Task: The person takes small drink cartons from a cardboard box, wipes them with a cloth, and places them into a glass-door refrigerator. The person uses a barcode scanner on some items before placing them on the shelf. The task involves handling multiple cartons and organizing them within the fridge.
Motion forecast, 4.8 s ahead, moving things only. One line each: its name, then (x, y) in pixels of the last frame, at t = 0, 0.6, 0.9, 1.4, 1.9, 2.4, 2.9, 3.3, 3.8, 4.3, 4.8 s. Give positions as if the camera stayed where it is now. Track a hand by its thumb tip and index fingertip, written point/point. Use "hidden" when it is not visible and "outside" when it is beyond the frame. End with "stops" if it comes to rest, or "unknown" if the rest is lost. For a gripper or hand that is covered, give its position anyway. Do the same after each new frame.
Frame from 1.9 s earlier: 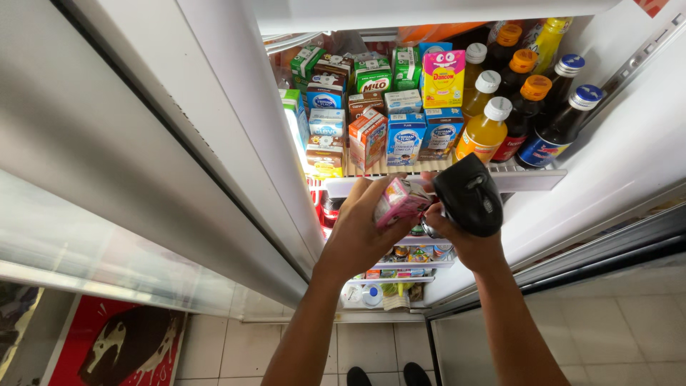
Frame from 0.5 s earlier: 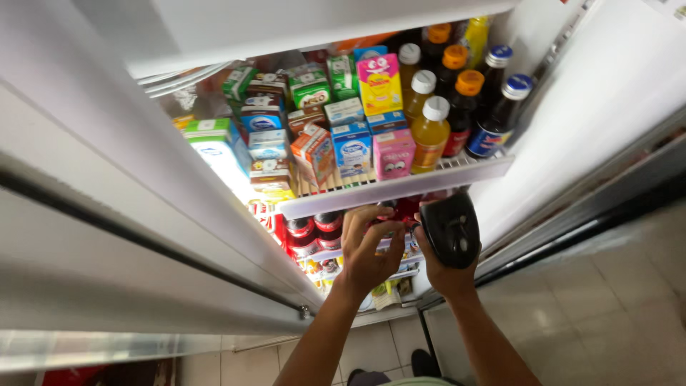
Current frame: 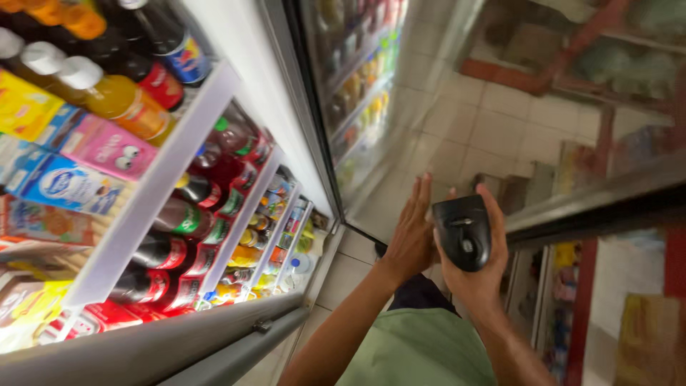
black barcode scanner: (463, 232) (544, 300) (469, 318) (310, 332) (292, 342) outside outside outside outside outside outside
glass refrigerator door: (482, 118) (473, 164) (422, 180) (262, 195) (263, 199) (354, 281) stops
left hand: (450, 245)/(451, 192) (502, 339)/(475, 289) (437, 372)/(412, 351) outside outside/(240, 372) outside outside outside outside outside outside
right hand: (437, 232)/(479, 194) (512, 296)/(525, 279) (444, 327)/(446, 308) (296, 354)/(294, 334) (276, 365)/(275, 350) outside outside outside outside outside outside

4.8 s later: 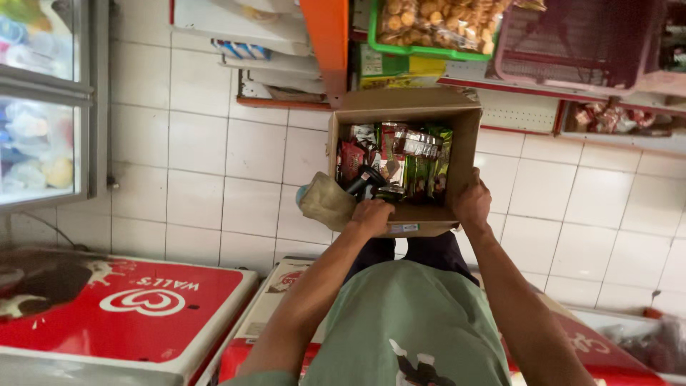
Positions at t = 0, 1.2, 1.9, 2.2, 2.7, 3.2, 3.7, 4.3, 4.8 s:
deep cardboard box of snack packets: (402, 163) (242, 144) (182, 128) (181, 135) (177, 112) (188, 146) stops
shallow cardboard box of drink cartons: outside outside outside outside outside outside outside (57, 55) (120, 77)
left hand: (387, 226)/(391, 213) (266, 200)/(230, 207) (201, 181)/(164, 181) (189, 183)/(146, 194) (187, 170)/(159, 160) outside outside (19, 125)/(12, 107) (83, 123)/(86, 117)
right hand: (464, 187)/(473, 168) (307, 176)/(299, 161) (246, 167)/(245, 151) (255, 169)/(257, 153) (244, 154)/(242, 134) outside/(238, 2) outside (118, 120)/(159, 89) (157, 129)/(192, 111)

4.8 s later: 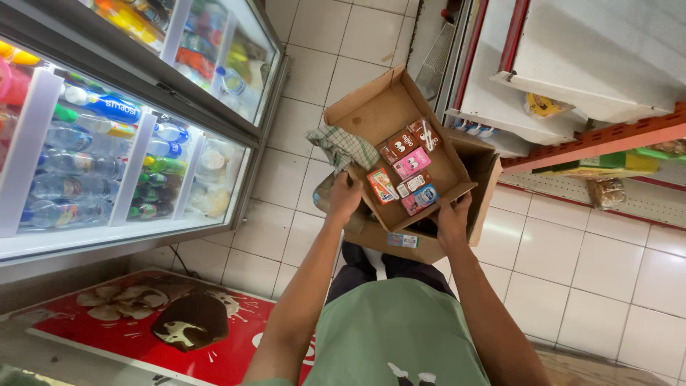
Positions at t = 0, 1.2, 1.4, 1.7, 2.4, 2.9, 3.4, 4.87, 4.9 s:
glass refrigerator door: (193, 51) (193, 51) (193, 51) (193, 51) (193, 51) (193, 51) (193, 51) outside outside
shallow cardboard box of drink cartons: (399, 148) (394, 114) (395, 114) (390, 123) (382, 139) (399, 137) (374, 129) (366, 106) (366, 106)
left hand: (357, 181)/(353, 176) (351, 166)/(341, 147) (340, 157)/(340, 138) (319, 130)/(325, 113) (310, 127)/(311, 119) (333, 116)/(336, 93) (231, 133)/(224, 121) (243, 31)/(228, 1) (249, 28)/outside
right hand: (437, 196)/(461, 183) (444, 147)/(444, 139) (433, 158)/(460, 133) (416, 176)/(427, 166) (377, 194)/(396, 192) (384, 179)/(397, 173) (296, 153)/(299, 136) (250, 13)/outside (255, 10)/outside

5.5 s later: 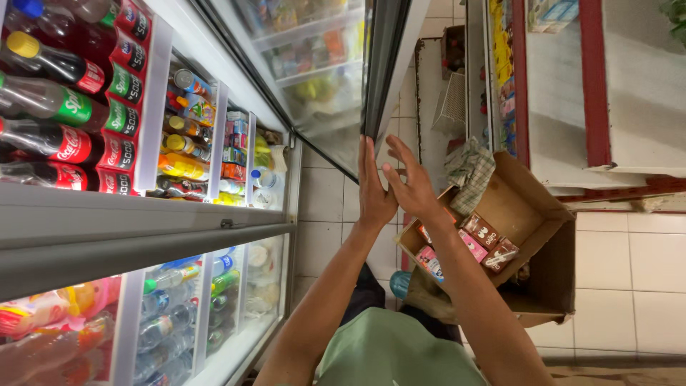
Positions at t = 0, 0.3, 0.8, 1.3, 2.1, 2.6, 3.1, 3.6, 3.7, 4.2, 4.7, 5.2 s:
glass refrigerator door: (322, 75) (321, 71) (317, 81) (323, 96) (319, 88) (328, 83) (328, 97) stops
deep cardboard box of snack packets: (520, 282) (520, 282) (520, 282) (520, 282) (443, 272) (430, 261) stops
shallow cardboard box of drink cartons: (488, 223) (488, 223) (488, 223) (468, 218) (453, 198) (447, 192) stops
green and white checkered cloth: (471, 173) (471, 173) (471, 173) (471, 173) (471, 173) (471, 173) (471, 173) (471, 173) (471, 173) (471, 173) (471, 173) (477, 155)
brown Clevo drink carton: (426, 238) (426, 238) (426, 238) (426, 238) (426, 238) (426, 238) (426, 238) (401, 187) (404, 186) (375, 231) (346, 217) (392, 217)
left hand: (395, 169)/(367, 140) (392, 170)/(366, 141) (398, 179)/(373, 148) (392, 187)/(386, 160) (394, 172)/(393, 146) (396, 167)/(395, 145) (383, 168)/(382, 147) (384, 223)/(379, 194) (382, 223)/(375, 194) (370, 224)/(368, 207) (340, 211)/(341, 200) (402, 215)/(397, 200)
right hand: (386, 163)/(394, 133) (375, 168)/(393, 130) (398, 202)/(408, 184) (396, 246)/(399, 229) (374, 228)/(386, 200) (366, 212)/(377, 183) (380, 215)/(384, 207) (401, 201)/(412, 193) (416, 201)/(417, 196) (392, 208)/(386, 208) (381, 207)/(386, 204) (454, 173)/(466, 158)

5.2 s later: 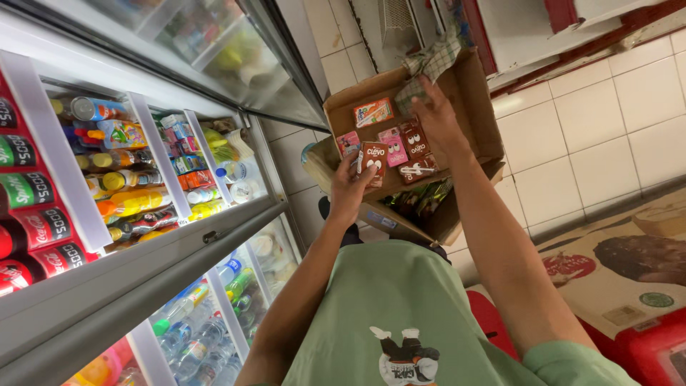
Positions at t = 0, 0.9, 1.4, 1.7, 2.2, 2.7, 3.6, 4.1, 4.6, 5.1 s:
glass refrigerator door: (204, 54) (204, 54) (204, 54) (204, 54) (204, 54) (204, 54) (204, 54) (204, 54) (204, 54) (21, 164)
shallow cardboard box of drink cartons: (413, 123) (413, 123) (413, 123) (413, 123) (415, 127) (427, 103) (410, 126) (377, 149) stops
green and white checkered cloth: (427, 73) (394, 130) (384, 122) (377, 170) (412, 119) stops
brown Clevo drink carton: (371, 163) (385, 153) (355, 150) (321, 175) (307, 185) (308, 177) (334, 174) (303, 185) (204, 239) (124, 299)
left hand: (372, 167)/(363, 151) (367, 153)/(378, 146) (347, 149)/(365, 135) (323, 164)/(321, 157) (306, 177)/(315, 177) (308, 168)/(319, 165) (327, 163)/(335, 158) (312, 175)/(306, 168) (195, 276)/(146, 289) (175, 282)/(136, 274)
right hand: (412, 98)/(420, 75) (404, 163)/(411, 156) (379, 188)/(382, 176) (388, 157)/(388, 149) (355, 202)/(366, 173) (396, 159)/(393, 150) (358, 220)/(356, 176) (320, 189)/(321, 163) (240, 241)/(231, 214) (183, 272)/(145, 243)

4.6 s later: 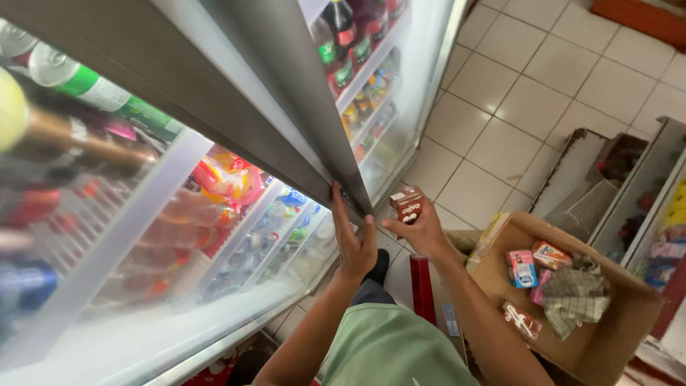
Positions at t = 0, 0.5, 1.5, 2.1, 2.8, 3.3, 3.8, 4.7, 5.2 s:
glass refrigerator door: (370, 91) (381, 67) (394, 58) (531, 99) outside outside outside outside (598, 86)
brown Clevo drink carton: (406, 205) (369, 187) (396, 194) (427, 220) (419, 89) outside outside outside outside
left hand: (368, 214)/(336, 188) (358, 204)/(337, 173) (379, 210)/(353, 184) (390, 212)/(417, 197) (395, 117)/(395, 90) (314, 32)/(288, 3) (315, 36)/(288, 17) (444, 119)/(447, 104) (515, 209)/(528, 187)
right hand: (386, 224)/(396, 203) (355, 203)/(356, 164) (381, 211)/(387, 176) (408, 235)/(435, 202) (404, 109)/(425, 70) outside outside (453, 113)/(461, 91) (518, 194)/(536, 178)

